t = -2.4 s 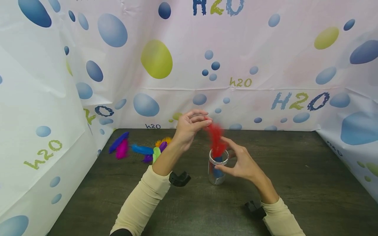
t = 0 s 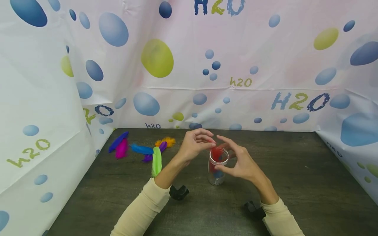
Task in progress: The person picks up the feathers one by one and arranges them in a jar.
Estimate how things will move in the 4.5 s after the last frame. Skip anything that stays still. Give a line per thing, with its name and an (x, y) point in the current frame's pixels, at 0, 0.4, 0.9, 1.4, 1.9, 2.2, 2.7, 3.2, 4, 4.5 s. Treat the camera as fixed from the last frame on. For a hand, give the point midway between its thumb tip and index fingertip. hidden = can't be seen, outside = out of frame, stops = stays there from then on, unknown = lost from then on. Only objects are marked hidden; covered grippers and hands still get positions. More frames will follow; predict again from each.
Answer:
red feather: (216, 158) (215, 160) (216, 159) (217, 160) (214, 168) stops
left hand: (214, 140) (215, 144) (215, 142) (216, 139) (212, 138) (201, 135) (184, 134) (171, 135) (157, 143) (157, 144)

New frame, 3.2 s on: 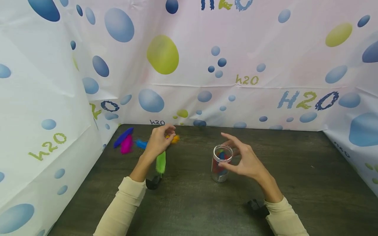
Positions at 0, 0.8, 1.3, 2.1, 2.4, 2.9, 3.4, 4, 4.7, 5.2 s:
lime green feather: (161, 161) (161, 161) (162, 158) (163, 160) (163, 160) (162, 159) (165, 157) (174, 145) (184, 143) (192, 131)
left hand: (175, 132) (161, 140) (162, 141) (162, 142) (162, 141) (159, 139) (158, 137) (160, 131) (168, 123) (175, 113)

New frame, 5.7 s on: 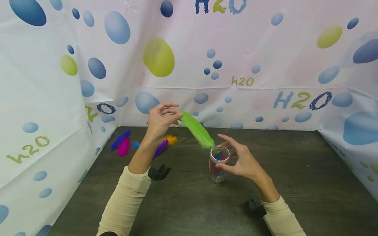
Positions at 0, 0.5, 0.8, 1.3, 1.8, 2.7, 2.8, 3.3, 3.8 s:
lime green feather: (197, 130) (205, 132) (207, 132) (212, 138) (216, 144) (219, 153) stops
left hand: (180, 110) (190, 110) (194, 112) (203, 118) (209, 125) (219, 140) (219, 141) (217, 142) (216, 143)

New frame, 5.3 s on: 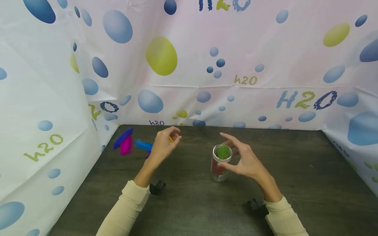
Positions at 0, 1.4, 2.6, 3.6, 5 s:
fluffy magenta feather: (126, 146) hidden (128, 140) (133, 137) (159, 125)
smaller magenta feather: hidden hidden hidden (134, 146) (144, 147)
left hand: (180, 135) (139, 135) (126, 139) (131, 138) (159, 126)

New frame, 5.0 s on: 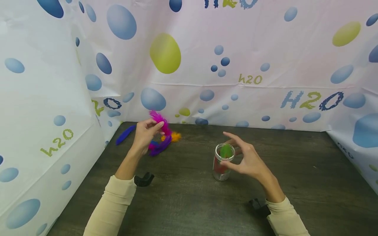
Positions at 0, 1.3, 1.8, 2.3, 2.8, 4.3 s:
fluffy magenta feather: (162, 124) (184, 132) (199, 130) (212, 130) (222, 136) (228, 152)
left hand: (162, 125) (182, 122) (197, 124) (211, 121) (222, 128) (226, 141)

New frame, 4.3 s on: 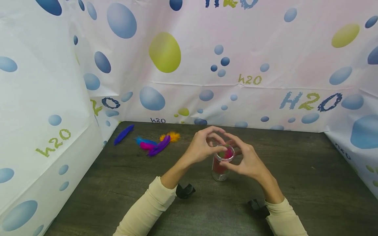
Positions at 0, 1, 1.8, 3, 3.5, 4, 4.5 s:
purple feather: (160, 147) (160, 147) (160, 147) (166, 144) (166, 145) (164, 147) (167, 145)
left hand: (226, 141) (200, 143) (174, 141) (164, 141) (162, 140) (163, 134) (162, 130)

